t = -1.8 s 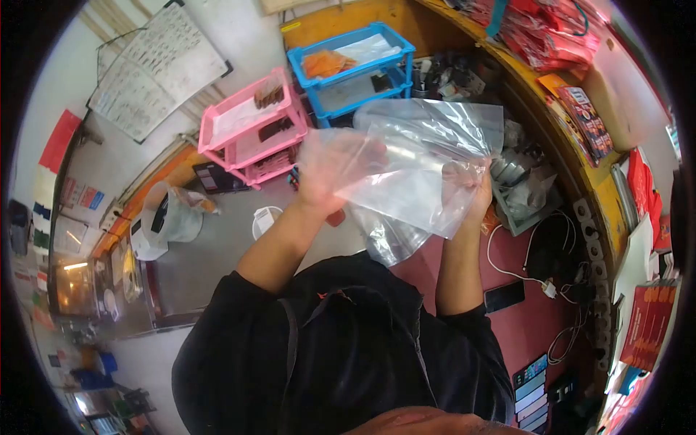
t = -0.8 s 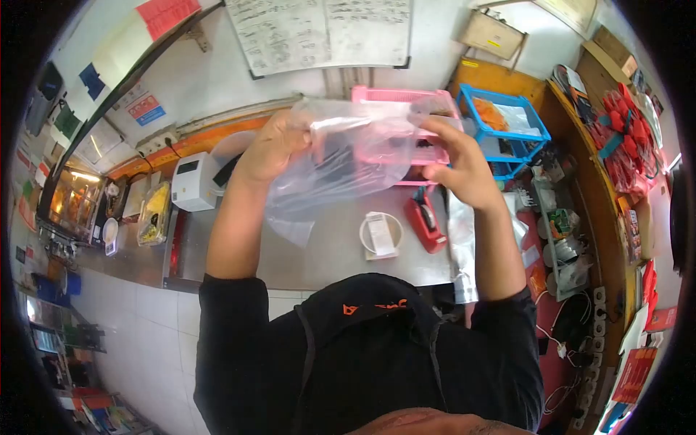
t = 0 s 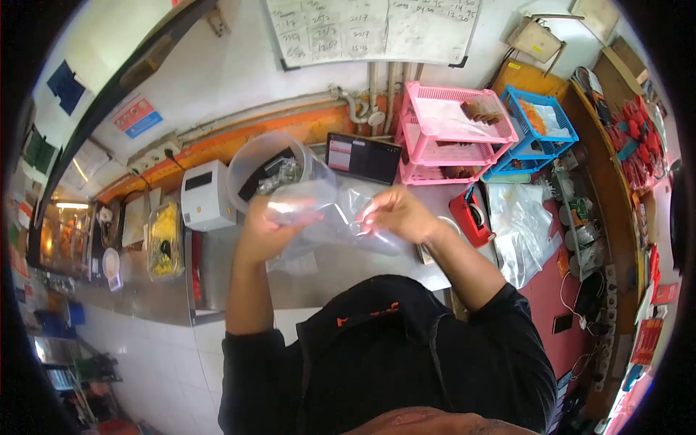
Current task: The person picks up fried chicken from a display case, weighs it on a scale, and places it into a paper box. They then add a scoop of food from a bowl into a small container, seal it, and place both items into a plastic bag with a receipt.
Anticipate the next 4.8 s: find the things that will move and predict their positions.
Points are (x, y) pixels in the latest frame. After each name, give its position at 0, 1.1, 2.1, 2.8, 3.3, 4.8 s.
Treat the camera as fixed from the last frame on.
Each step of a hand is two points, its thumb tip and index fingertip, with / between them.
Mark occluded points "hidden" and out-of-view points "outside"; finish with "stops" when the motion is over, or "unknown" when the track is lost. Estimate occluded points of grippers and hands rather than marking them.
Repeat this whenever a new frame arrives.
clear plastic bag: (332, 217) (365, 253) (376, 258) (367, 229) (378, 218) (369, 199)
left hand: (310, 232)/(309, 198) (347, 229)/(352, 241) (358, 243)/(357, 251) (348, 236)/(349, 242) (357, 237)/(343, 235) (284, 191)/(277, 208)
right hand: (363, 220)/(361, 222) (346, 257)/(361, 251) (362, 253)/(363, 247) (387, 213)/(387, 206) (396, 194)/(409, 209) (452, 208)/(454, 203)

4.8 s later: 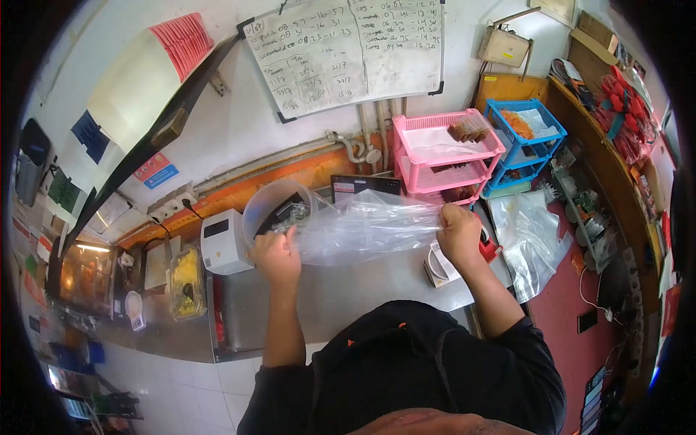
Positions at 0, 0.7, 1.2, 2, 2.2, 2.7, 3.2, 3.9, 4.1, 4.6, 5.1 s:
clear plastic bag: (364, 228) (399, 259) (395, 243) (513, 230) (501, 243) (510, 253) (515, 251) (527, 242) (527, 230) (379, 275) (349, 296)
round lidded food tub with receipt: (442, 261) (442, 261) (442, 261) (442, 261) (442, 261) (442, 261) (442, 261) (442, 261) (442, 261) (445, 259) (416, 236)
left hand: (290, 229)/(286, 244) (404, 288)/(399, 265) (383, 280)/(381, 260) (516, 277)/(497, 264) (465, 227)/(450, 227) (497, 270)/(490, 261) (507, 270)/(501, 267) (523, 259)/(513, 258) (534, 252)/(521, 251) (377, 306)/(369, 316) (342, 321)/(332, 328)
right hand: (443, 226)/(444, 220) (439, 243)/(425, 231) (420, 234)/(421, 230) (526, 220)/(525, 208) (538, 271)/(532, 263) (564, 185)/(561, 181) (578, 177)/(579, 179) (564, 202)/(561, 198) (496, 263)/(490, 258) (461, 254)/(459, 251) (432, 231)/(437, 235)

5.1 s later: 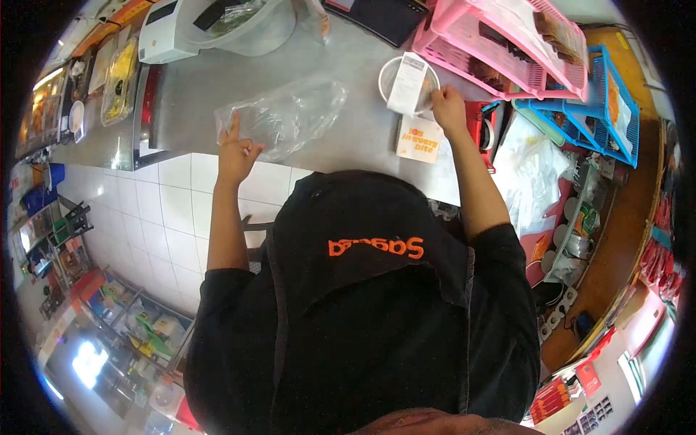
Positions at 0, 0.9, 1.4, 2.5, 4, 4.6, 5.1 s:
clear plastic bag: (285, 117) (268, 121) (266, 125) (264, 127) (245, 133) (304, 119) (311, 113)
round lidded food tub with receipt: (409, 84) (258, 115) stops
printed paper food box: (420, 140) (301, 127) (284, 121) hidden hidden hidden hidden
left hand: (263, 147)/(248, 153) (252, 143)/(239, 146) (250, 154)/(237, 157) (229, 124)/(226, 129) (198, 135)/(197, 131) (274, 129)/(274, 113) (290, 122)/(287, 88)
right hand: (432, 92)/(437, 100) (287, 150)/(286, 88) (275, 137)/(268, 108) (305, 104)/(310, 112) (304, 110)/(308, 79) (290, 122)/(287, 87) (297, 118)/(300, 104)

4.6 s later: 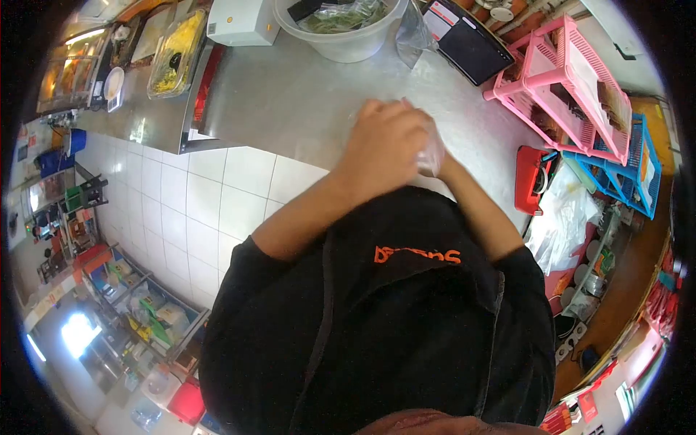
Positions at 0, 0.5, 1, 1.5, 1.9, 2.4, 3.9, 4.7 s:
clear plastic bag: (424, 147) (406, 137) (405, 138) (427, 137) (422, 133) (419, 145) (488, 111) (567, 224)
round lidded food tub with receipt: (377, 130) (377, 130) (377, 130) (377, 130) (383, 143) (390, 157) (485, 105) (570, 261)
left hand: (410, 153)/(417, 139) (383, 141)/(386, 107) (394, 145)/(388, 105) (422, 150)/(426, 132) (414, 155)/(408, 111) (393, 144)/(398, 133) (413, 177)/(381, 59) (565, 241)/(583, 210)
right hand: (393, 142)/(399, 108) (390, 138)/(395, 125) (392, 146)/(412, 100) (378, 136)/(387, 101) (385, 131)/(392, 111) (394, 162)/(396, 121) (526, 108)/(526, 68) (544, 224)/(553, 203)

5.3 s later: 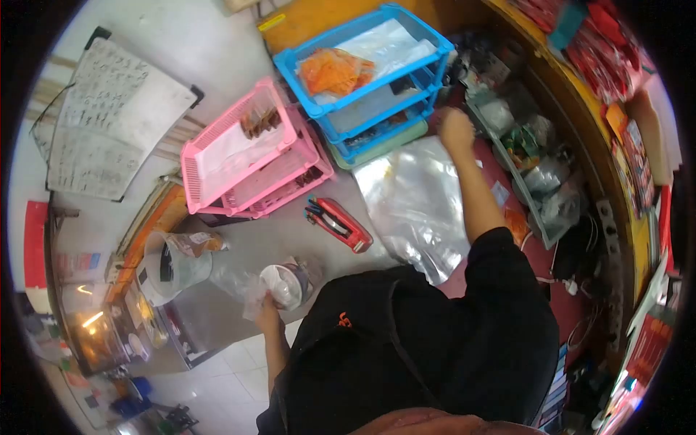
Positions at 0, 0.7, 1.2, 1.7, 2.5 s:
clear plastic bag: (266, 285) (282, 277) (296, 271) (315, 285) (308, 279)
left hand: (270, 292)/(268, 292) (286, 280)/(281, 278) (302, 278)/(302, 277) (311, 286)/(308, 284) (306, 283)/(302, 276)
right hand: (442, 120)/(442, 116) (462, 124)/(463, 123) (428, 143)/(430, 146) (314, 275)/(311, 273) (317, 276)/(310, 271)

